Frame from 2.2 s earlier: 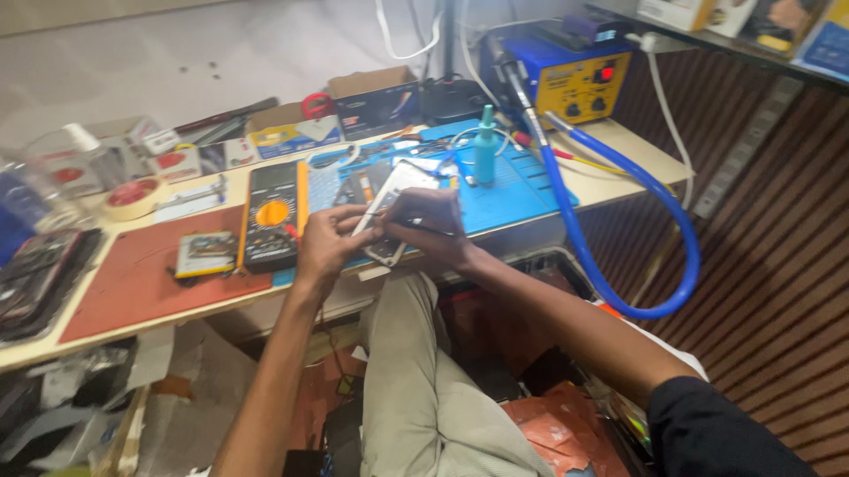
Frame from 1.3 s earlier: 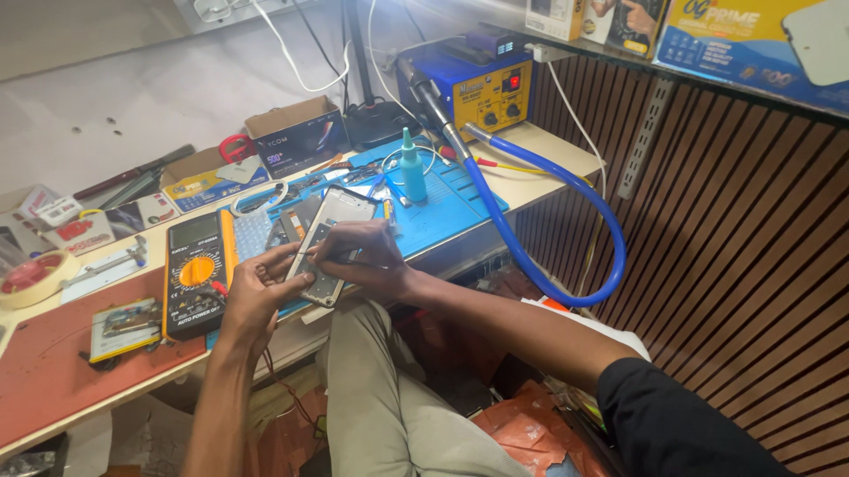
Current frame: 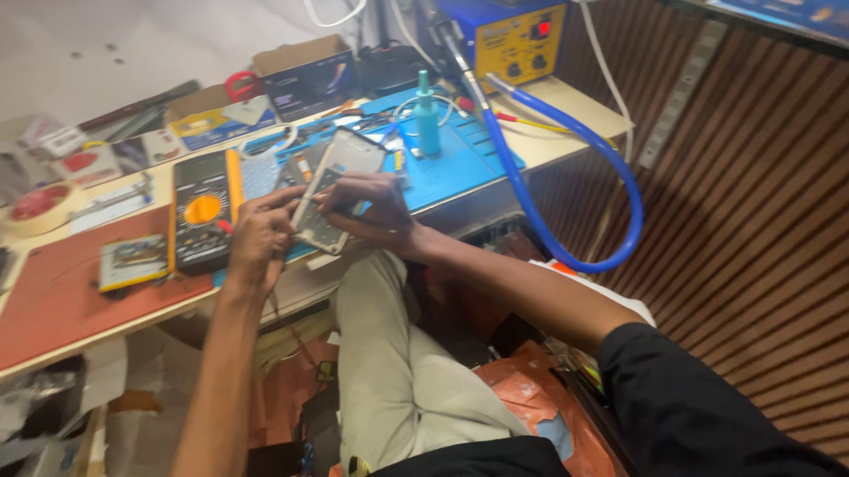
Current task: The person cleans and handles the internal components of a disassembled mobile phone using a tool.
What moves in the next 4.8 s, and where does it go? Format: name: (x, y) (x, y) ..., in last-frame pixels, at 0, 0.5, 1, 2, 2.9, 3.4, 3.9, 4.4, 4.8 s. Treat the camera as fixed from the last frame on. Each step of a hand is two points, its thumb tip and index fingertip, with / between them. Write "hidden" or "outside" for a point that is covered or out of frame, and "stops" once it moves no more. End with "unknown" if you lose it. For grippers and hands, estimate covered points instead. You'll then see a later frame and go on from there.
white phone frame: (337, 191) (324, 199) (323, 201) (302, 206) stops
thin dark hand tool: (361, 219) (334, 225) (340, 227) (319, 235) (317, 235) (324, 225) (317, 237) (319, 240) (311, 247)
left hand: (289, 227)/(313, 190) (276, 237)/(301, 198) (304, 242)/(299, 199) (282, 242)/(280, 200) stops
right hand: (326, 214)/(325, 207) (301, 227)/(300, 217) (295, 223)/(295, 220) (277, 233)/(280, 227) (277, 234)/(277, 229) (274, 220)/(281, 217) (270, 234)/(276, 230) (270, 235)/(271, 230) (262, 240)/(264, 233)

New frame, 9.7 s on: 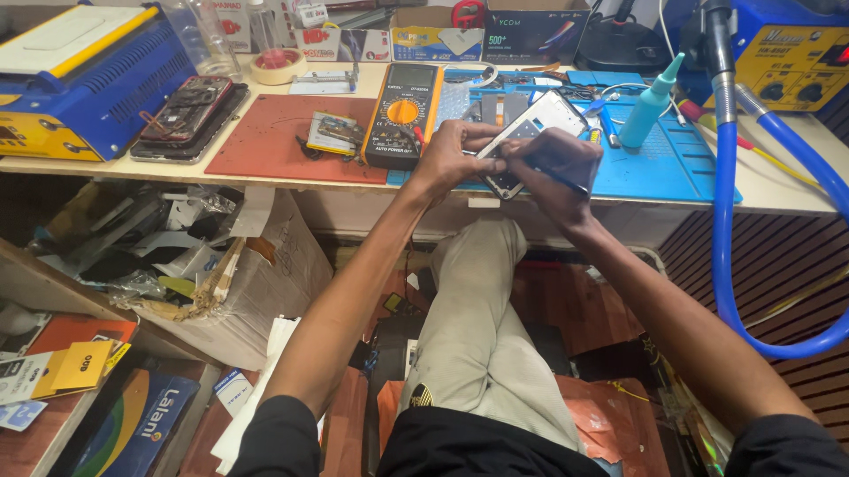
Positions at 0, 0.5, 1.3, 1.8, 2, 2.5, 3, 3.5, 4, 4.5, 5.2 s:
white phone frame: (531, 143) (530, 145) (529, 150) (523, 152) (521, 153) (518, 153) (515, 157) stops
left hand: (498, 171)/(509, 134) (500, 172)/(510, 136) (499, 175)/(506, 141) (497, 179)/(505, 129) (499, 177)/(515, 145) (496, 154)/(516, 142) (493, 160)/(513, 145) stops

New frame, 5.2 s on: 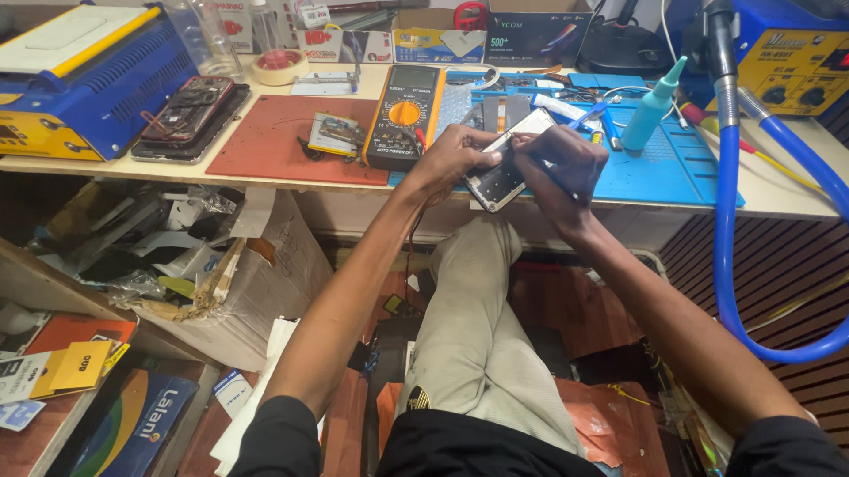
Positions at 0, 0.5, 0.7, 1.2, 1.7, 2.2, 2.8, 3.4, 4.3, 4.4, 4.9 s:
white phone frame: (516, 159) (516, 159) (515, 160) (517, 159) (516, 159) (512, 164) (504, 173) stops

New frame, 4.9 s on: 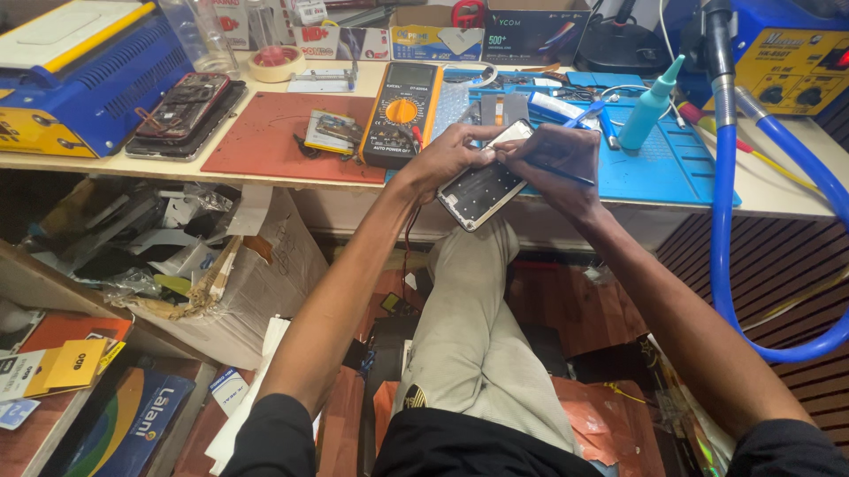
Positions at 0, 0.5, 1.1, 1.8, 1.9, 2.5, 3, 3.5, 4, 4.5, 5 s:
thin dark hand tool: (553, 170) (541, 171) (546, 169) (552, 170) (552, 171) (552, 173) (553, 173) (549, 173) (535, 174) (526, 182) (536, 172)

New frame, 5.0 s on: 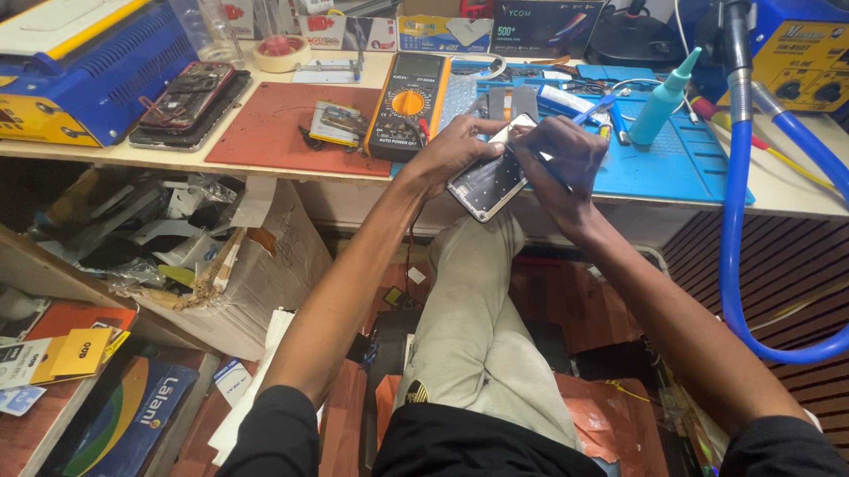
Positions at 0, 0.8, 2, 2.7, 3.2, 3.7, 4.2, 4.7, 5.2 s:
thin dark hand tool: (545, 167) (550, 162) (576, 147) (573, 147) (566, 150) (566, 152) (572, 145) (572, 148) (591, 137)
right hand: (511, 145)/(518, 144) (518, 136)/(525, 138) (533, 125)/(538, 124) (535, 124)/(540, 124) (532, 133)/(536, 133) (533, 131)/(538, 134) (536, 125)/(543, 125) (528, 130)/(535, 129) (540, 117)/(549, 119)

